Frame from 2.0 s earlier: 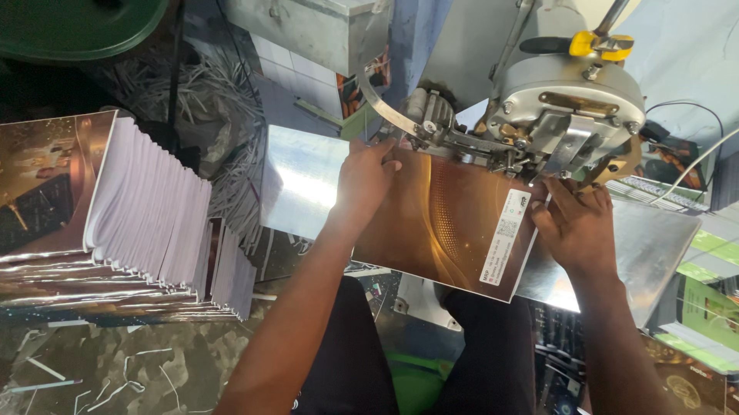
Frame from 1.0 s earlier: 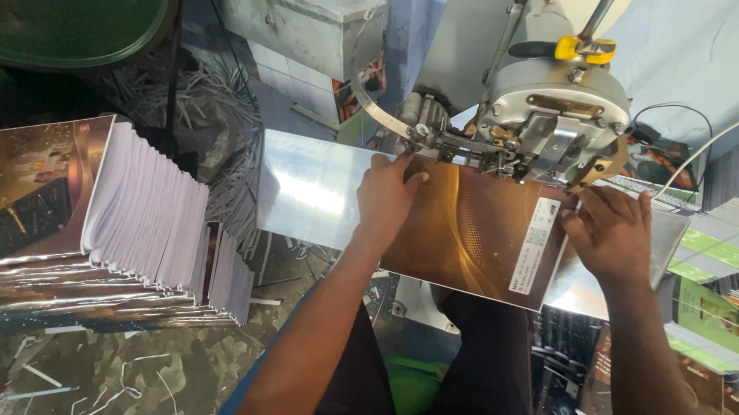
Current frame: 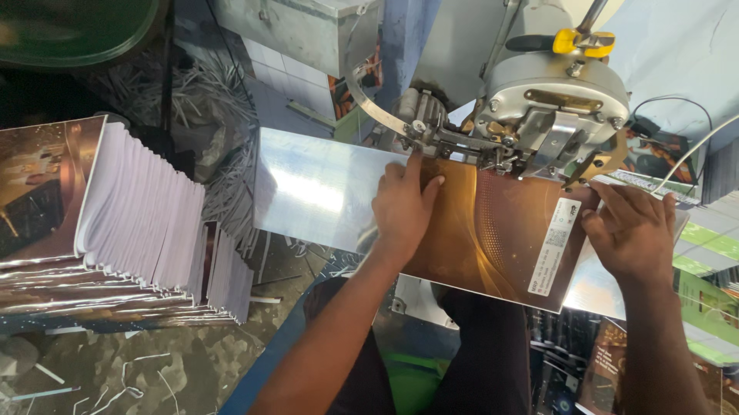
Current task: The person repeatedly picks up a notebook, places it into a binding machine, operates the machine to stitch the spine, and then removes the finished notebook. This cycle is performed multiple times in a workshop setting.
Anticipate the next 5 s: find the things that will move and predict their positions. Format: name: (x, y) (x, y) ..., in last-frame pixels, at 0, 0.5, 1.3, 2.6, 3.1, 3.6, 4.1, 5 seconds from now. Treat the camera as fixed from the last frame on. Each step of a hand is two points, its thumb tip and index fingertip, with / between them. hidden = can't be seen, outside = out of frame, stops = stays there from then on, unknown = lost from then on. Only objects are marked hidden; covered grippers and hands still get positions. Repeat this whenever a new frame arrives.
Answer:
brown and gold noteX notebook: (494, 233) (513, 236) (546, 244) (559, 252) (583, 260) (668, 271) outside (633, 301)
left hand: (439, 182)/(421, 151) (443, 198)/(451, 174) (473, 209)/(482, 188) (487, 212)/(493, 190) (529, 255)/(526, 237) (672, 282)/(638, 297) outside (586, 275)/(586, 274)
right hand: (588, 218)/(596, 190) (573, 203)/(585, 189) (532, 206)/(542, 176) (548, 214)/(559, 193) (608, 243)/(619, 189) (704, 281)/(709, 255) outside (651, 378)/(646, 366)

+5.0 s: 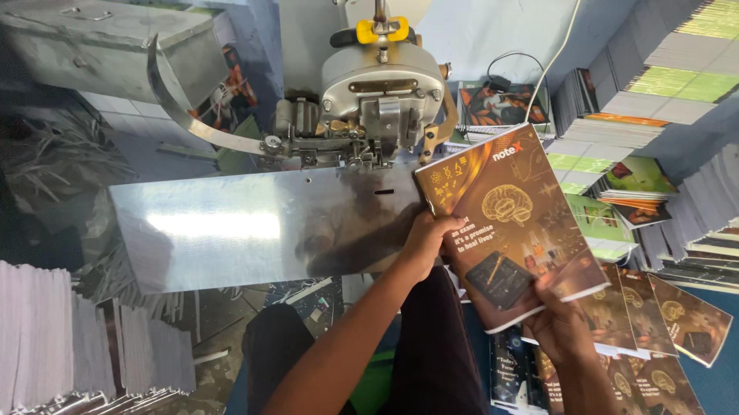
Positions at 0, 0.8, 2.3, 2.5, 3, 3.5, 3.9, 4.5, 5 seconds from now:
brown and gold noteX notebook: (512, 227) (676, 266) (584, 298) stops
left hand: (461, 221)/(463, 219) (493, 218)/(484, 195) (481, 212)/(481, 197) (485, 213)/(483, 198) (402, 219)/(398, 201) (297, 212)/(293, 196) (256, 214)/(247, 196) (202, 225)/(187, 203) (123, 259)/(100, 232)
right hand: (542, 286)/(537, 278) (687, 326)/(698, 312) (663, 310)/(651, 312) (658, 268)/(650, 263) (540, 216)/(548, 197) (400, 219)/(403, 189) (306, 225)/(296, 196) (233, 203)/(227, 160) (232, 204)/(229, 165)

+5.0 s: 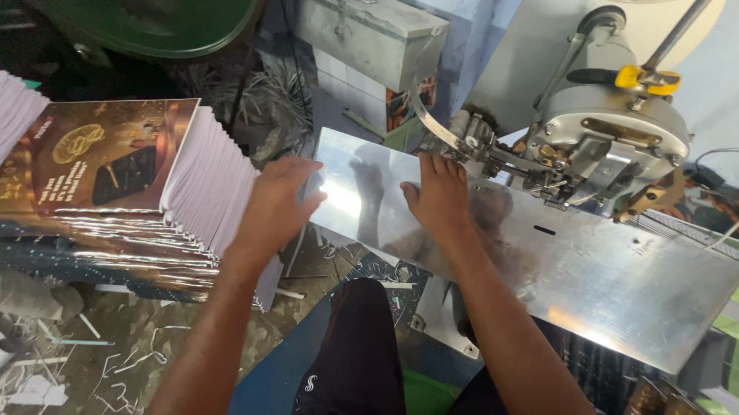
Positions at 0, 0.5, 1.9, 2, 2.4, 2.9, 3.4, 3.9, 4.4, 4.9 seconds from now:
brown and gold noteX notebook: (98, 156) (98, 156) (113, 166) (126, 168) (160, 176) (194, 173) (201, 167) (209, 164) (221, 172) (250, 155)
left hand: (323, 195)/(319, 166) (163, 203)/(152, 157) (219, 207)/(216, 185) (231, 207)/(233, 186) (275, 226)/(260, 204) (227, 125)/(213, 111) (225, 123)/(208, 112) (236, 120)/(217, 104) (248, 127)/(231, 109) (163, 110)/(138, 97)
right hand: (403, 187)/(421, 153) (404, 188)/(421, 154) (356, 188)/(374, 157) (315, 189)/(329, 171) (281, 187)/(270, 186) (299, 189)/(289, 180) (301, 190)/(308, 164) (305, 208)/(298, 214) (313, 211)/(308, 206) (351, 205)/(341, 205)

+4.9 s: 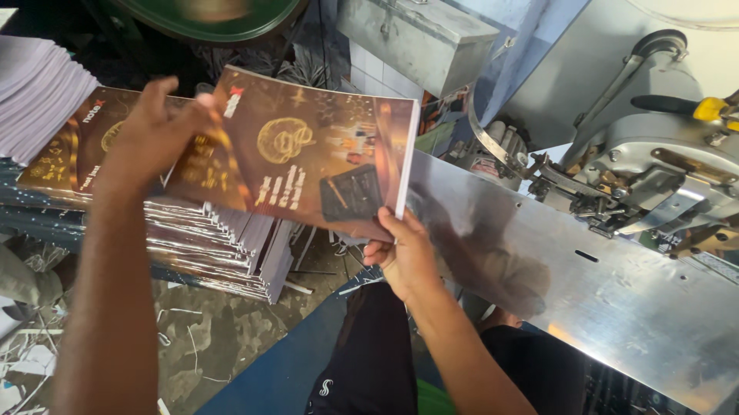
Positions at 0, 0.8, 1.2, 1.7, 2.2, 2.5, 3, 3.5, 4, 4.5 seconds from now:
brown and gold noteX notebook: (298, 153) (366, 129) (391, 170) (398, 192) (399, 197) (401, 199) (427, 211) (460, 227) (494, 243) (508, 248)
left hand: (209, 99)/(182, 83) (315, 82)/(312, 42) (359, 101)/(357, 78) (365, 127)/(350, 107) (366, 130)/(350, 107) (366, 134)/(364, 115) (398, 141)/(391, 125) (433, 154)/(426, 142) (466, 167)/(459, 154) (480, 174)/(472, 161)
right hand: (387, 211)/(376, 209) (464, 172)/(444, 178) (496, 163)/(469, 171) (476, 176)/(473, 192) (477, 180)/(481, 199) (476, 183)/(479, 211) (514, 194)/(515, 229) (555, 213)/(553, 243) (596, 231)/(593, 259) (613, 240)/(640, 230)

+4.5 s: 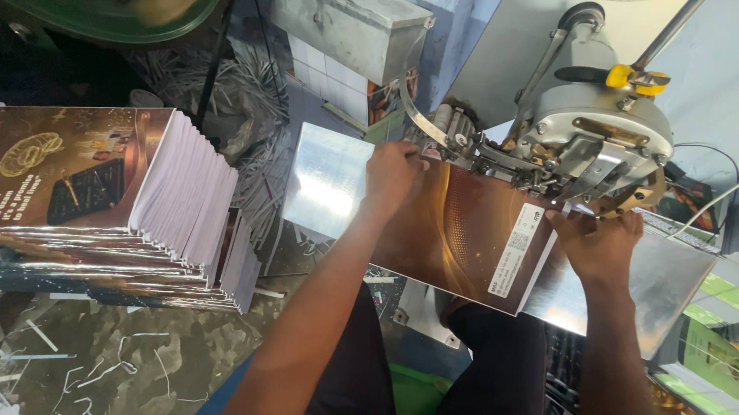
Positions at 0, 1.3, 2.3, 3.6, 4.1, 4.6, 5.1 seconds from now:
brown and gold noteX notebook: (458, 234) (469, 237) (483, 243) (530, 260) (553, 271) (571, 274) (580, 278)
left hand: (426, 163)/(417, 151) (429, 168)/(430, 154) (438, 178)/(421, 162) (472, 206)/(470, 185) (496, 223)/(499, 199) (506, 235)/(511, 202) (515, 240)/(519, 208)
right hand: (552, 216)/(574, 205) (569, 218)/(568, 204) (580, 222)/(579, 206) (633, 235)/(631, 225) (562, 222)/(568, 210) (558, 223)/(561, 209) (569, 231)/(576, 213)

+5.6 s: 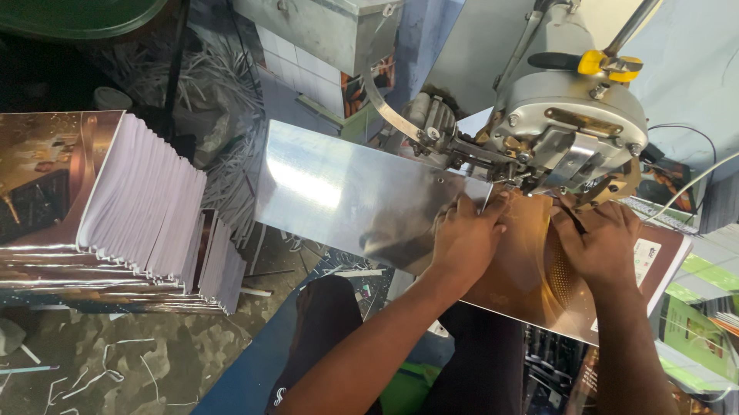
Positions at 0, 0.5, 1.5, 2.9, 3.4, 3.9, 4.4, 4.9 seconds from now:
brown and gold noteX notebook: (566, 266) (569, 265) (658, 285) (682, 298) (683, 293) (685, 297) (696, 296) outside
left hand: (503, 229)/(506, 195) (504, 229)/(508, 194) (624, 307)/(591, 269) (620, 270)/(622, 276) (615, 273)/(606, 292) (622, 264)/(614, 284) (625, 331)/(613, 325) (628, 308)/(601, 274)
right hand: (557, 218)/(563, 202) (559, 217)/(564, 202) (690, 297)/(699, 260) (623, 334)/(645, 291) (626, 351)/(672, 329) (655, 375)/(637, 359) (654, 369)/(643, 346) outside

